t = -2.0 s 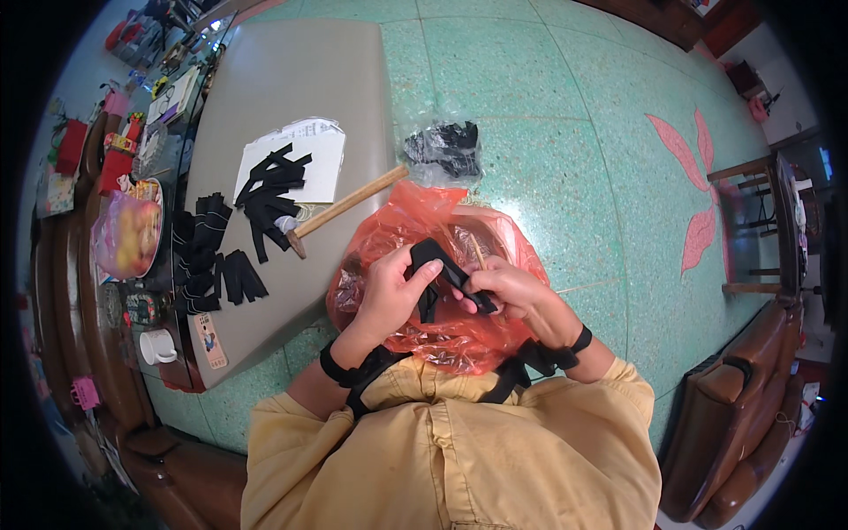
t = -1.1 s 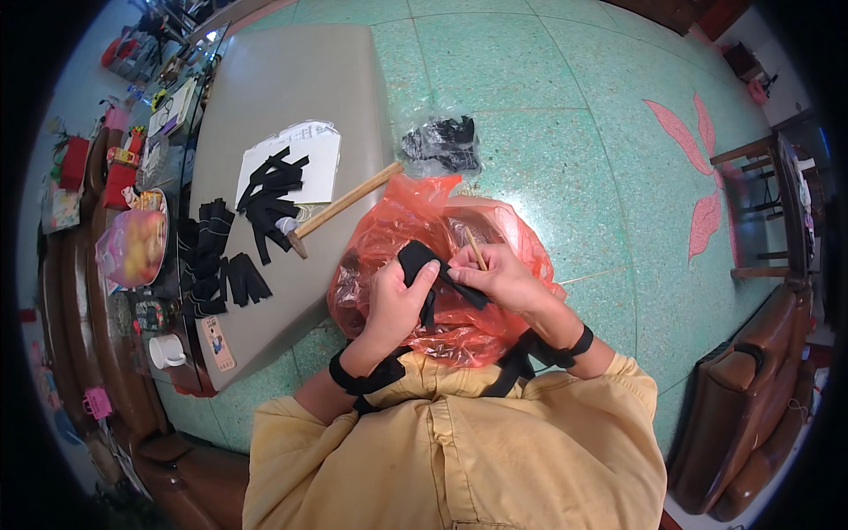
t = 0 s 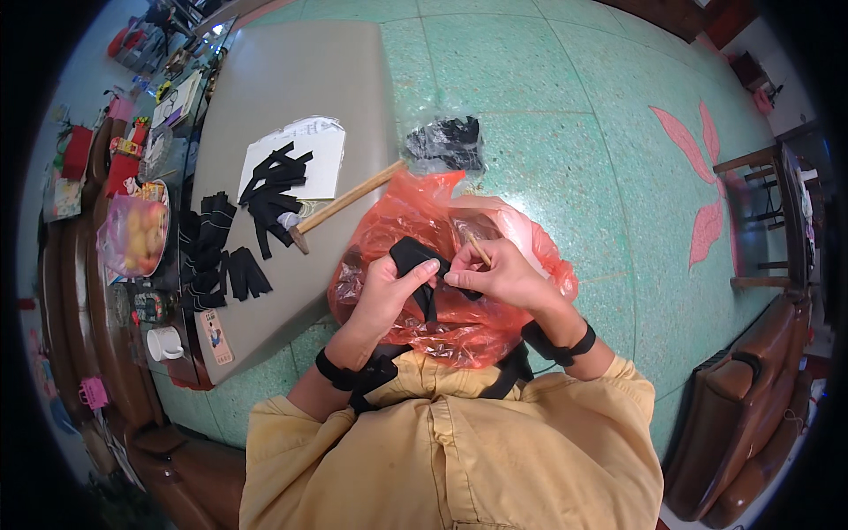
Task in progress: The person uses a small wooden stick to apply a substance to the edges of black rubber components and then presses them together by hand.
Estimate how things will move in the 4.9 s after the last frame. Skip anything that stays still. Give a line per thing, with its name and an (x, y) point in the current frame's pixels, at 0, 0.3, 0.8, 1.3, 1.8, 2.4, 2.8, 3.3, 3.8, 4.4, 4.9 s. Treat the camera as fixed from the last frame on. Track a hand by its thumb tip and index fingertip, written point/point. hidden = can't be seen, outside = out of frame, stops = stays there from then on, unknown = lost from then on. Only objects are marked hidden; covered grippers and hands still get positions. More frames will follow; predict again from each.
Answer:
black V-shaped rubber piece: (421, 258) (424, 258) (412, 250) (406, 243) (410, 245) (418, 246) (439, 266) (441, 277) (448, 261) (451, 257) (462, 255)
thin wooden stick: (489, 264) (480, 267) (479, 267) (485, 270) (482, 268) (483, 270) (477, 259) (478, 266) (482, 251) (480, 251) (502, 241)
left hand: (433, 265)/(436, 263) (436, 266)/(440, 265) (426, 260)/(427, 260) (417, 249)/(422, 250) (410, 247)/(421, 252) (401, 232)/(419, 234) (427, 270)/(441, 272) (434, 300)/(445, 283) (433, 267)/(431, 258) (436, 259)/(433, 255) (442, 259)/(437, 259)
right hand: (451, 274)/(454, 275) (448, 276)/(459, 278) (448, 269)/(448, 274) (447, 278)/(448, 269) (450, 274)/(451, 281) (453, 274)/(454, 284) (444, 261)/(448, 261) (444, 269)/(444, 270) (455, 244)/(445, 248) (458, 243)/(448, 251) (463, 237)/(461, 246)

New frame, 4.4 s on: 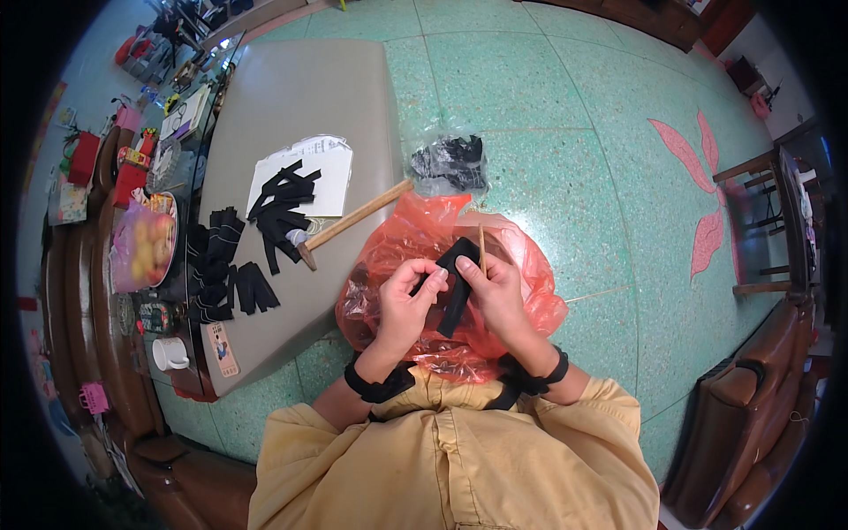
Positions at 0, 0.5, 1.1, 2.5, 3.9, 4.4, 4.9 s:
black V-shaped rubber piece: (456, 274) (466, 272) (470, 270) (475, 264) (412, 279) (419, 304) (425, 329)
thin wooden stick: (484, 268) (505, 258) (505, 264) (511, 261) (446, 275) (520, 280) (505, 317)
left hand: (441, 276)/(439, 272) (447, 276)/(443, 275) (453, 274)/(447, 269) (446, 266)/(438, 262) (396, 246)/(403, 248) (412, 222)/(394, 202) (339, 356)/(339, 316)
right hand: (462, 260)/(453, 268) (468, 255)/(466, 264) (468, 269)/(468, 271) (476, 254)/(477, 260) (415, 288)/(418, 289) (543, 230)/(506, 236) (521, 273)/(499, 277)

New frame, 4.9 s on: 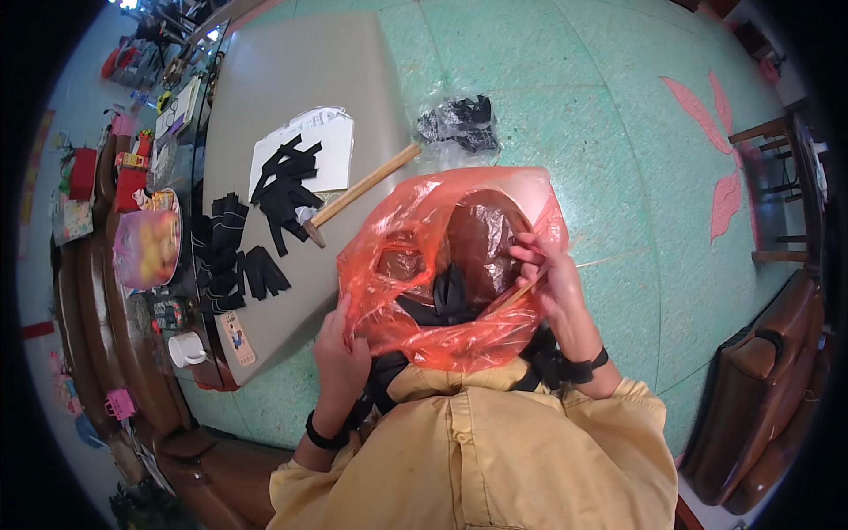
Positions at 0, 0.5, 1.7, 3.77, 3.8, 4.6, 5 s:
black V-shaped rubber piece: (443, 302) (457, 306) (443, 272) (454, 265) (454, 265) (448, 250) (445, 263)
thin wooden stick: (527, 285) (468, 267) (558, 271) (490, 279) (490, 278) (471, 270) (471, 275)
left hand: (353, 337)/(350, 295) (370, 326)/(365, 283) (414, 271)/(405, 235) (418, 256)/(426, 247) (418, 256)/(426, 247) (422, 250)/(428, 242) (415, 251)/(423, 247)
right hand: (542, 236)/(519, 242) (449, 278)/(452, 272) (610, 216)/(589, 210) (466, 276)/(480, 278) (468, 276)/(481, 278) (456, 263)/(463, 267) (457, 274)/(469, 278)

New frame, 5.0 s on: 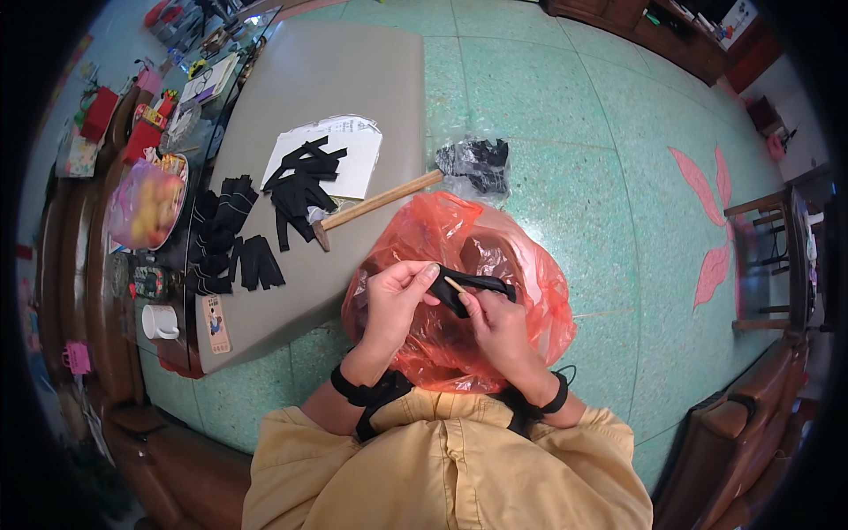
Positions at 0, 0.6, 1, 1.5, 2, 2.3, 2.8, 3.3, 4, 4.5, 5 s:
black V-shaped rubber piece: (457, 285) (453, 303) (460, 290) (456, 298) (446, 273) (446, 277) (452, 278) (459, 270) (445, 267) (461, 307) (462, 307)
thin wooden stick: (477, 302) (473, 319) (478, 308) (475, 314) (480, 300) (478, 296) (469, 305) (482, 286) (466, 292) (502, 271) (495, 277)
left hand: (429, 268)/(436, 267) (441, 275)/(444, 272) (433, 273)/(438, 265) (435, 276)/(440, 271) (441, 278)/(443, 251) (435, 263)/(437, 254) (428, 264)/(433, 259) (430, 257)/(437, 256) (416, 246)/(424, 245) (446, 276)/(445, 276) (451, 275)/(452, 268)
right hand: (464, 298)/(474, 305) (455, 313)/(471, 321) (467, 303)/(471, 305) (464, 312)/(475, 316) (468, 296)/(469, 306) (466, 290)/(466, 292) (457, 300)/(463, 298) (473, 282)/(472, 278) (461, 295)/(470, 295) (469, 286)/(468, 281) (465, 279)/(471, 282)

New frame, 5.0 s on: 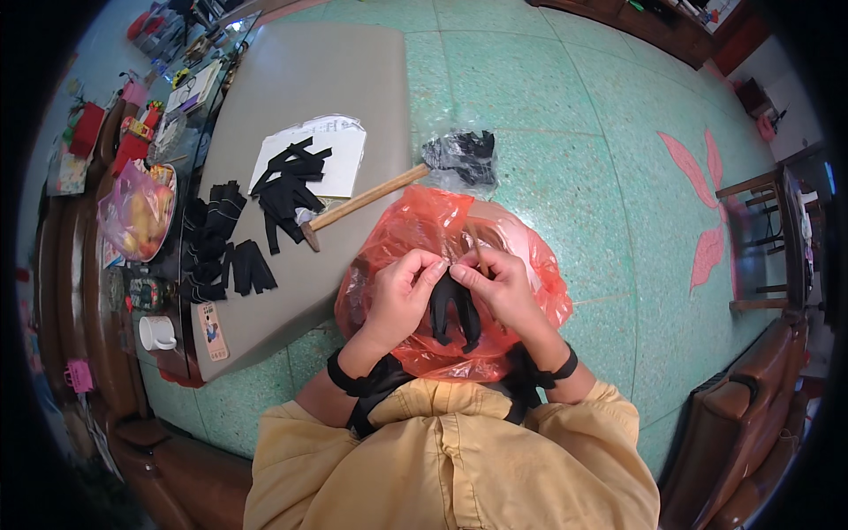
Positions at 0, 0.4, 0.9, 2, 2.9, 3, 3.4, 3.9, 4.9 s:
black V-shaped rubber piece: (452, 299) (444, 293) (445, 292) (441, 304) (440, 303) (442, 302) (443, 306) (441, 304) (430, 319)
thin wooden stick: (484, 268) (490, 275) (491, 279) (487, 285) (485, 282) (487, 281) (493, 288) (481, 292) (470, 316)
left hand: (439, 268)/(440, 261) (438, 278)/(438, 258) (425, 287)/(434, 267) (438, 284)/(438, 273) (424, 281)/(431, 269) (426, 284)/(428, 269) (423, 287)/(424, 280) (430, 291)/(422, 278) (419, 289)/(418, 281)
right hand: (453, 271)/(460, 274) (465, 264)/(463, 267) (463, 269)/(463, 268) (459, 276)/(457, 271) (454, 280)/(453, 272) (457, 280)/(455, 272) (461, 290)/(460, 284) (463, 295)/(457, 280) (442, 308)/(441, 291)

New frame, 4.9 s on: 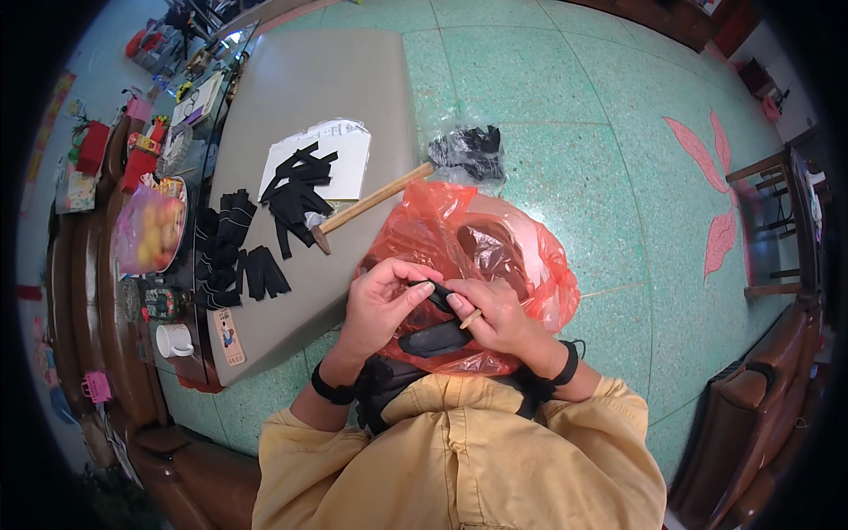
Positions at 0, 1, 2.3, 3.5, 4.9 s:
black V-shaped rubber piece: (439, 315) (446, 297) (440, 295) (442, 295) (449, 339)
thin wooden stick: (478, 311) (485, 267) (481, 296) (478, 288) (514, 340)
left hand: (427, 286)/(426, 279) (412, 298)/(420, 292) (432, 278)/(436, 278) (429, 275)/(432, 275) (428, 327)/(433, 321)
right hand: (450, 304)/(449, 288) (457, 267)/(456, 264) (456, 292)/(460, 284) (459, 282)/(456, 271) (484, 348)/(474, 339)

